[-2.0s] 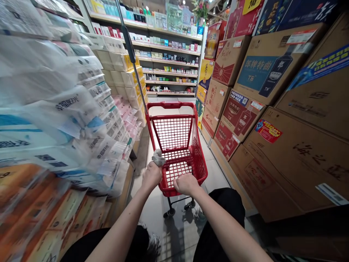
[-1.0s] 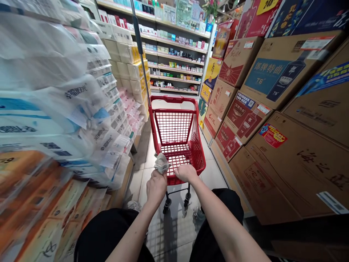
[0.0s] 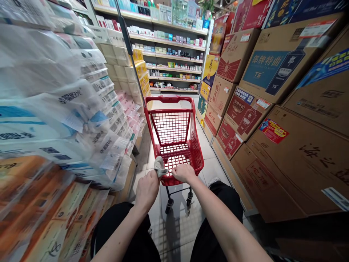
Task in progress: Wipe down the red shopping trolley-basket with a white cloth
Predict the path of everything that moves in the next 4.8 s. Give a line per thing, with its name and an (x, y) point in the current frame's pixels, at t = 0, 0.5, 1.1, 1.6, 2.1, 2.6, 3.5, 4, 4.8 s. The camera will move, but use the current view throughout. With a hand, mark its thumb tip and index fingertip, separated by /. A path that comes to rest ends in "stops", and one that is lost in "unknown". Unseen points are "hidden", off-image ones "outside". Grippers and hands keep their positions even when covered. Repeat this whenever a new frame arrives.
white cloth: (159, 167) (174, 174) (168, 175) (184, 178) (171, 176) (174, 181) (164, 178) (167, 175) (161, 173)
left hand: (161, 176)/(157, 177) (167, 179)/(176, 170) (160, 179)/(169, 174) (183, 184)/(185, 173) (170, 182)/(171, 180) (172, 183)/(178, 174) (163, 182)/(169, 178) (169, 172)/(169, 175) (165, 174)/(157, 169)
right hand: (173, 169)/(178, 174) (186, 163)/(192, 169) (184, 164)/(190, 170) (185, 165)/(189, 170) (185, 165)/(189, 171) (185, 164)/(190, 170) (186, 166)/(191, 172) (181, 166)/(186, 173) (184, 166)/(188, 172)

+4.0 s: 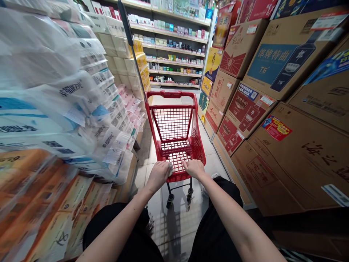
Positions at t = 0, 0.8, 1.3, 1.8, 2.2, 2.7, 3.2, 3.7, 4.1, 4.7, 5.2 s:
white cloth: (170, 170) (164, 168) (159, 158) (164, 168) (163, 162) (176, 176) (172, 165) (175, 166) (179, 172) (178, 165) (184, 177)
left hand: (172, 167)/(172, 170) (168, 169)/(160, 164) (160, 155)/(156, 154) (163, 161)/(158, 160) (162, 153)/(158, 154) (175, 166)/(169, 167) (171, 156)/(167, 157) (174, 157)/(170, 158) (176, 161)/(172, 163) (176, 155)/(171, 157) (183, 165)/(179, 168)
right hand: (184, 161)/(188, 169) (186, 162)/(190, 168) (183, 165)/(188, 171) (185, 164)/(190, 170) (187, 164)/(192, 169) (196, 160)/(199, 166) (195, 161)/(199, 166) (197, 157)/(201, 163) (190, 166)/(193, 172) (196, 166)/(198, 172) (197, 166)/(199, 173)

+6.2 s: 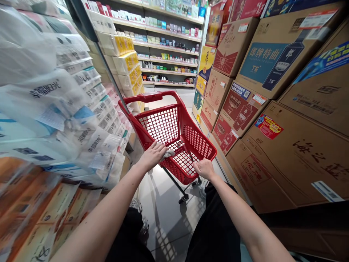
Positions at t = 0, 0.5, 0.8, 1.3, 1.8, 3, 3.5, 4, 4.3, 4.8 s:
red shopping trolley: (171, 139) (169, 137) (170, 137) (169, 139) (164, 142) stops
white cloth: (168, 153) (171, 150) (173, 151) (163, 145) (171, 152) (168, 151) (180, 154) (176, 153) (182, 158) (180, 158)
left hand: (163, 154)/(170, 151) (170, 150)/(171, 150) (171, 152)/(174, 149) (159, 146)/(162, 145) (168, 154)/(169, 154) (162, 154)/(164, 152) (177, 157)/(179, 154) (175, 146)/(178, 146) (174, 154)/(175, 149) (156, 153)/(155, 153)
right hand: (194, 163)/(199, 170) (181, 163)/(186, 164) (185, 165)/(189, 165) (196, 165)/(199, 165) (184, 159)/(190, 159) (189, 157)/(193, 158) (188, 157)/(192, 158) (187, 155)/(186, 144) (189, 156)/(185, 150) (184, 159)/(183, 152)

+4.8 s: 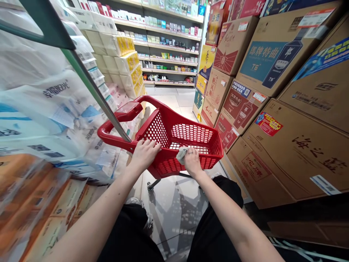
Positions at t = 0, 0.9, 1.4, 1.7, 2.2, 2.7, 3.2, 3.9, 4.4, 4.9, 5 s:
red shopping trolley: (167, 140) (168, 139) (167, 139) (166, 139) (165, 139) (161, 139) (160, 139) (163, 140) stops
white cloth: (182, 154) (207, 153) (196, 150) (179, 149) (207, 150) (204, 149) (182, 151) (187, 152) (171, 153) (205, 148) (208, 147)
right hand: (186, 155)/(185, 149) (211, 156)/(209, 148) (200, 151)/(196, 144) (181, 153)/(181, 143) (210, 151)/(208, 146) (208, 148)/(206, 143) (185, 149)/(183, 144) (191, 153)/(188, 150) (170, 155)/(169, 149) (208, 149)/(206, 146) (210, 148)/(208, 145)

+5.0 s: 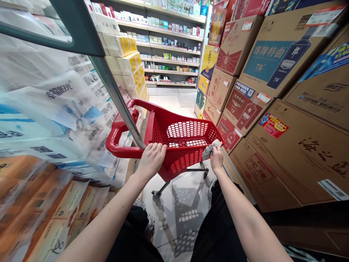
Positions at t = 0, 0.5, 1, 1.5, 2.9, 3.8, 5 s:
red shopping trolley: (167, 140) (167, 141) (166, 141) (165, 142) (173, 139) stops
white cloth: (211, 149) (192, 154) (181, 157) (179, 155) (189, 152) (191, 154) (179, 144)
left hand: (164, 152)/(167, 148) (163, 152)/(165, 150) (163, 152)/(166, 149) (162, 155)/(169, 145) (161, 146)/(154, 150) (166, 147)/(161, 151) (166, 148)/(163, 151)
right hand: (213, 150)/(211, 147) (189, 155)/(190, 154) (180, 159)/(179, 158) (177, 153)/(174, 148) (188, 148)/(188, 145) (189, 155)/(190, 149) (178, 148)/(176, 139)

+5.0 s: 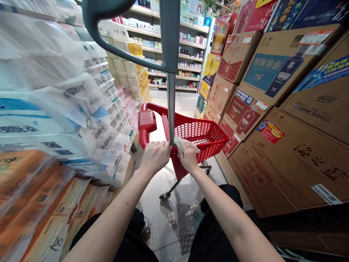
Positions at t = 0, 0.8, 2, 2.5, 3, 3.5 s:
red shopping trolley: (179, 139) (180, 140) (186, 140) stops
white cloth: (183, 146) (172, 151) (172, 129) (172, 142) (186, 152) (180, 158)
left hand: (171, 148)/(167, 151) (160, 145)/(159, 152) (155, 145)/(156, 136) (156, 143)/(157, 135) (160, 140)/(165, 134) (163, 140)/(167, 134)
right hand: (181, 149)/(179, 141) (176, 146)/(171, 142) (176, 132)/(177, 123) (175, 144)/(174, 140) (189, 150)/(187, 149) (182, 157)/(181, 144)

